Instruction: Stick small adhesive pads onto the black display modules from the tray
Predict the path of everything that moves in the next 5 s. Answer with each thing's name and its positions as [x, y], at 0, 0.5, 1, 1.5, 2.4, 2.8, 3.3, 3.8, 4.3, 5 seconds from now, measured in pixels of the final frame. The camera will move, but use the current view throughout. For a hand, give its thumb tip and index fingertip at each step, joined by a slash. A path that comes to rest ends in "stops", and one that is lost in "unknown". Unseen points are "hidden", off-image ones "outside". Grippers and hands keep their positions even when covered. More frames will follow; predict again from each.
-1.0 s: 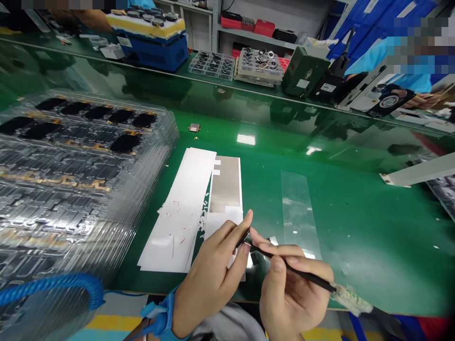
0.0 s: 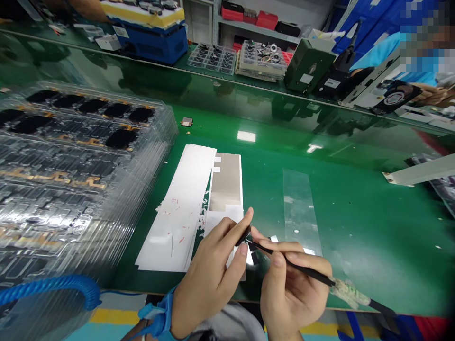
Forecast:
black tweezers with taped handle: [316, 276] [314, 275] [313, 273] [313, 273] [317, 273] [317, 279] [254, 245] [291, 138] [299, 190] [260, 269]
black display module: [243, 237] [242, 236] [241, 236] [241, 236] [243, 239] [243, 238] [222, 237] [279, 141] [283, 132] [283, 132]
black display module: [33, 124] [33, 124] [33, 124] [33, 124] [33, 124] [33, 124] [33, 124] hidden hidden [221, 228]
left hand: [244, 243]/[255, 209] [243, 241]/[254, 208] [243, 242]/[254, 209] [241, 240]/[254, 208] [242, 240]/[257, 211] [241, 240]/[256, 208] [226, 232]/[227, 192] outside outside [226, 226]/[229, 232]
right hand: [276, 254]/[290, 260] [277, 255]/[290, 261] [277, 253]/[289, 259] [276, 253]/[288, 258] [281, 254]/[294, 260] [273, 253]/[284, 260] [240, 239]/[242, 242] [283, 131]/[286, 129] [281, 188]/[284, 192] [241, 247]/[239, 236]

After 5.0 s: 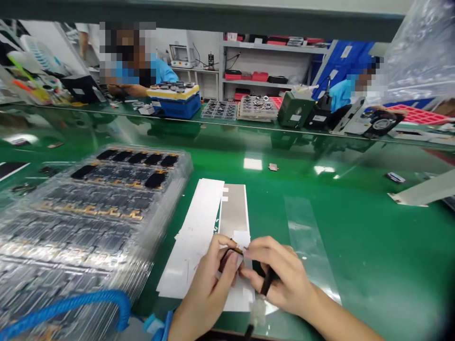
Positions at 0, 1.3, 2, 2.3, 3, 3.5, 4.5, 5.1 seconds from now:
black tweezers with taped handle: [264, 288] [251, 265] [264, 246] [261, 245] [257, 248] [257, 251] [270, 221] [261, 221]
black display module: [231, 256] [220, 253] [236, 275] [220, 262] [231, 268] [232, 270] [232, 263] [238, 260]
left hand: [234, 249]/[237, 255] [220, 247]/[224, 253] [236, 262]/[237, 274] [222, 253]/[223, 260] [237, 260]/[234, 268] [234, 259]/[236, 265] [232, 256]/[237, 257] [235, 259]/[242, 256]
right hand: [247, 268]/[244, 257] [243, 250]/[240, 257] [242, 249]/[247, 256] [245, 251]/[241, 259] [238, 259]/[244, 272] [234, 258]/[240, 268] [259, 225]/[252, 241] [244, 224]/[244, 228]

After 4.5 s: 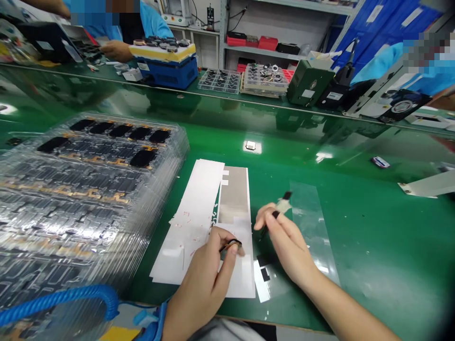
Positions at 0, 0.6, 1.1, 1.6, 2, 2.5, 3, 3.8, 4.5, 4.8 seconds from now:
black tweezers with taped handle: [277, 210] [266, 208] [269, 208] [266, 208] [272, 210] [282, 217] [257, 232] [258, 239] [284, 230] [280, 231]
black display module: [231, 247] [235, 243] [236, 243] [238, 245] [238, 244] [214, 235] [213, 245] [227, 244] [227, 248] [227, 251]
small grey adhesive pad: hidden hidden hidden hidden [234, 223] [241, 238] [239, 269] [243, 292] [231, 250] [231, 251]
small grey adhesive pad: hidden hidden hidden hidden hidden [240, 232] [235, 259] hidden hidden hidden
left hand: [233, 245]/[238, 246] [235, 247]/[242, 244] [235, 245]/[245, 241] [234, 248]/[243, 249] [235, 246]/[245, 245] [216, 231]/[217, 230] [221, 252]/[220, 238] [231, 255]/[235, 241] [223, 243]/[228, 242] [223, 242]/[228, 245]
right hand: [265, 214]/[256, 230] [247, 211]/[246, 215] [252, 208]/[250, 211] [248, 209]/[246, 213] [253, 210]/[251, 212] [263, 222]/[258, 226] [245, 246]/[246, 250] [248, 251]/[250, 257] [263, 234]/[265, 235] [259, 236]/[262, 237]

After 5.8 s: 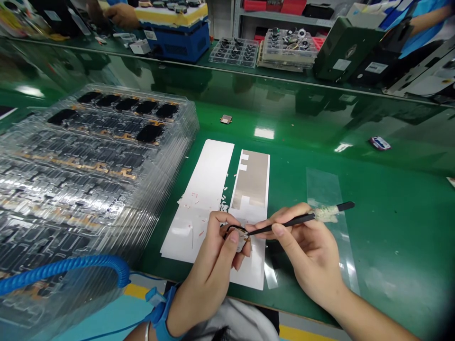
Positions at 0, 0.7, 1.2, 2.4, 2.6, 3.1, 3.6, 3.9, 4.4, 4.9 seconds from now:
black tweezers with taped handle: [301, 220] [301, 222] [314, 214] [338, 261] [338, 263] [348, 259] [401, 325] [356, 300] [346, 296] [347, 296]
black display module: [237, 236] [236, 237] [231, 236] [265, 265] [265, 263] [268, 261] [260, 249] [256, 241] [257, 237] [257, 236]
left hand: [233, 227]/[240, 234] [234, 226]/[237, 237] [236, 227]/[232, 234] [272, 269]/[273, 271] [272, 267]/[272, 271] [271, 268]/[275, 268] [262, 250]/[284, 231] [257, 241]/[270, 204] [260, 244]/[269, 204] [260, 244]/[269, 205]
right hand: [274, 222]/[276, 225] [273, 224]/[276, 227] [291, 217]/[292, 218] [311, 263]/[310, 263] [310, 263]/[310, 262] [321, 258]/[327, 260] [337, 288]/[368, 309] [307, 267]/[327, 279] [299, 264]/[320, 274] [299, 265]/[318, 274]

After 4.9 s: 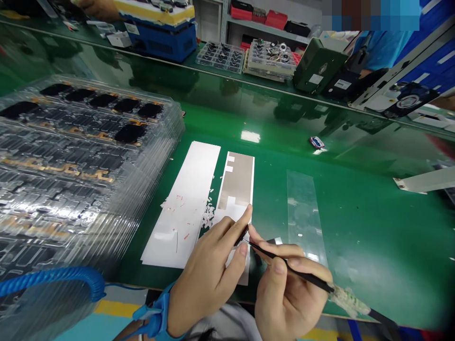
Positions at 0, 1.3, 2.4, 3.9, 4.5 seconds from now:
black tweezers with taped handle: [316, 281] [308, 281] [314, 285] [325, 145] [298, 202]
black display module: [242, 235] [240, 235] [241, 237] [313, 146] [305, 144]
black display module: [129, 133] [129, 133] [129, 133] [129, 133] [171, 186]
right hand: [278, 258]/[293, 265] [274, 258]/[287, 267] [279, 260]/[292, 268] [320, 132]/[321, 134] [288, 197]/[291, 201]

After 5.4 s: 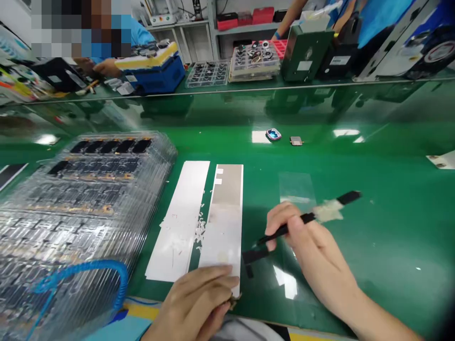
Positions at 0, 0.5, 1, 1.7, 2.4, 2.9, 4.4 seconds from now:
black tweezers with taped handle: [307, 219] [261, 225] [260, 225] [307, 240] [249, 279] [264, 259] [262, 262]
black display module: [233, 299] [249, 277] [249, 278] [227, 254] [222, 252] [238, 269] [225, 256]
small grey adhesive pad: [223, 257] [223, 257] [230, 249] hidden hidden hidden hidden
left hand: [223, 290]/[237, 291] [242, 280]/[250, 275] [243, 278]/[252, 272] [226, 243]/[232, 251] [227, 246]/[231, 248] [240, 263]/[246, 270] [223, 249]/[229, 254]
right hand: [287, 216]/[269, 239] [240, 234]/[242, 239] [240, 233]/[245, 238] [277, 231]/[262, 231] [241, 249]/[229, 239] [242, 232]/[240, 239] [235, 252]/[236, 261]

